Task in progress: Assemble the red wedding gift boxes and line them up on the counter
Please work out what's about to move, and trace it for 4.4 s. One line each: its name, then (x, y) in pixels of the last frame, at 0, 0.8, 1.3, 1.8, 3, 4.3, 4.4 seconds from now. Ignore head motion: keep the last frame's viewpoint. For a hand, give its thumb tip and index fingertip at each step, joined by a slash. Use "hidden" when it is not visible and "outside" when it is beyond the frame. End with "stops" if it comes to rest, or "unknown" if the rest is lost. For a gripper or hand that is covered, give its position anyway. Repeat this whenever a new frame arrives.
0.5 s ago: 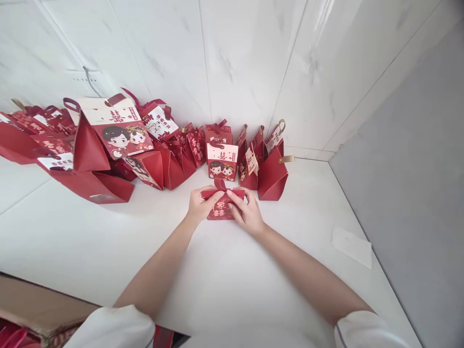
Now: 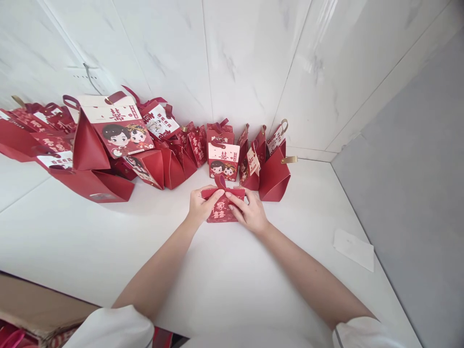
left hand: (223, 191)/(223, 195) (220, 188)/(211, 201) (218, 189)/(213, 199) (220, 197)/(220, 195) (225, 198)/(223, 196) (208, 186)/(211, 191) (206, 186)/(210, 193)
right hand: (232, 206)/(226, 194) (225, 198)/(221, 196) (221, 202)/(216, 198) (225, 197)/(228, 193) (233, 187)/(225, 185) (239, 187)/(235, 183) (239, 186)/(235, 179)

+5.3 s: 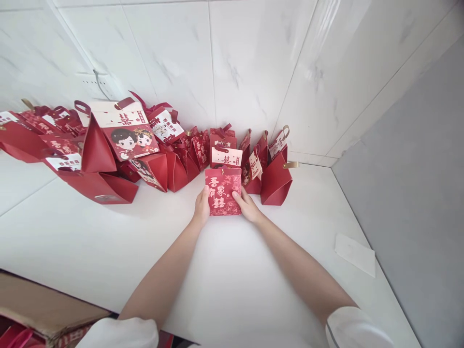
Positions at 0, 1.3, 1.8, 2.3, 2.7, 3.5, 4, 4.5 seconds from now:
red floral gift box with Chinese characters: (223, 191) (211, 192) (218, 196) (225, 195) (220, 190) (221, 190) (224, 196) (222, 198)
left hand: (207, 186)/(219, 186) (194, 189)/(211, 179) (205, 190)/(214, 180) (218, 202)/(221, 178) (213, 193)/(222, 184) (206, 186)/(214, 181) (213, 194)/(216, 184) (209, 191)/(216, 191)
right hand: (234, 190)/(231, 182) (233, 199)/(234, 181) (230, 197)/(223, 188) (234, 200)/(227, 184) (234, 199)/(234, 182) (235, 193)/(238, 182) (238, 191)/(234, 187) (242, 186)/(232, 186)

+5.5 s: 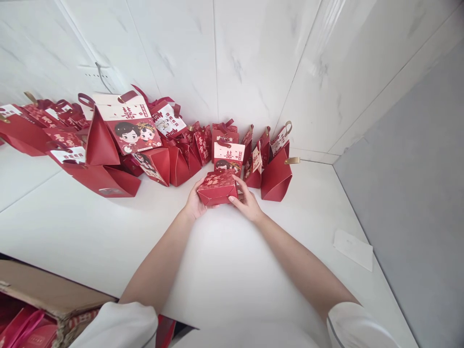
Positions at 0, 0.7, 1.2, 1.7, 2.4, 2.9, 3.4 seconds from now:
left hand: (205, 179)/(217, 181) (213, 184)/(214, 174) (216, 197)/(223, 183) (201, 183)/(219, 180) (208, 191)/(220, 186) (194, 180)/(204, 174) (178, 178)/(200, 170)
right hand: (230, 198)/(234, 176) (223, 209)/(241, 180) (225, 205)/(227, 182) (225, 203)/(222, 184) (229, 204)/(228, 182) (231, 193)/(234, 181) (227, 197)/(231, 183)

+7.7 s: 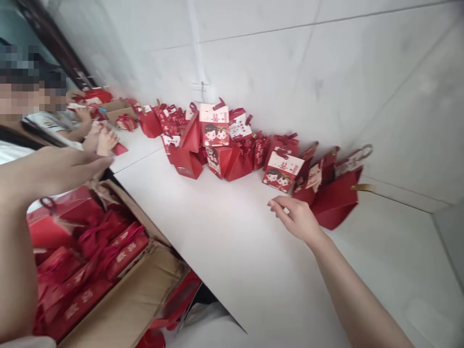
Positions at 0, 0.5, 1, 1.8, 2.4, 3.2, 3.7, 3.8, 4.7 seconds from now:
plain red gift box with gold handle and window: (336, 200) (336, 200) (317, 203) (283, 209) (279, 195) (286, 194) (299, 189) (298, 198) (296, 196)
right hand: (274, 204)/(272, 209) (406, 188)/(402, 196) unknown

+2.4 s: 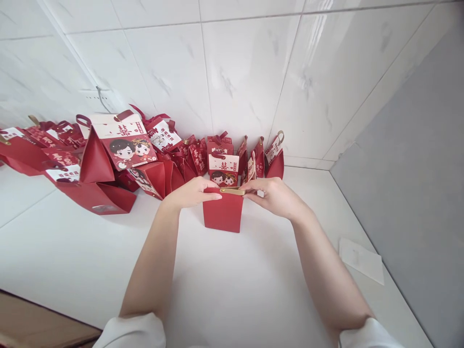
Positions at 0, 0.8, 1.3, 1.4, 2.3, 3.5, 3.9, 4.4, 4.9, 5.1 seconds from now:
plain red gift box with gold handle and window: (223, 210) (227, 208) (235, 202) (237, 211) (239, 204) stops
left hand: (222, 196)/(216, 202) (227, 198)/(233, 193) (225, 169)/(238, 170) (240, 192)/(245, 183) (236, 192)/(239, 192) (236, 188)/(237, 194) (238, 193)/(241, 191) (238, 192)/(239, 194) (236, 194)/(240, 193) (242, 195)/(243, 192)
right hand: (248, 194)/(240, 194) (237, 192)/(226, 175) (245, 189)/(233, 157) (248, 188)/(237, 157) (247, 184)/(242, 190) (246, 191)/(246, 191) (246, 193)/(246, 192) (244, 194)/(245, 194) (247, 193)/(243, 193) (247, 193)/(240, 188)

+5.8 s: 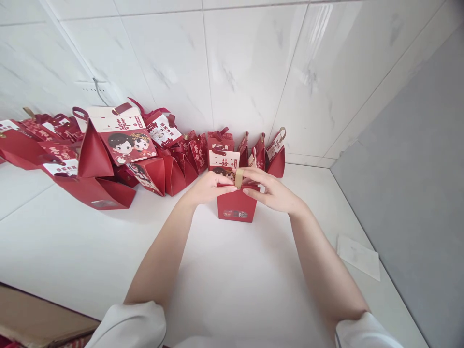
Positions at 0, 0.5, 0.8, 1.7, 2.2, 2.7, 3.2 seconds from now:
right hand: (248, 190)/(235, 177) (239, 190)/(237, 191) (238, 190)/(242, 194) (243, 190)/(244, 188) (246, 188)/(242, 189) stops

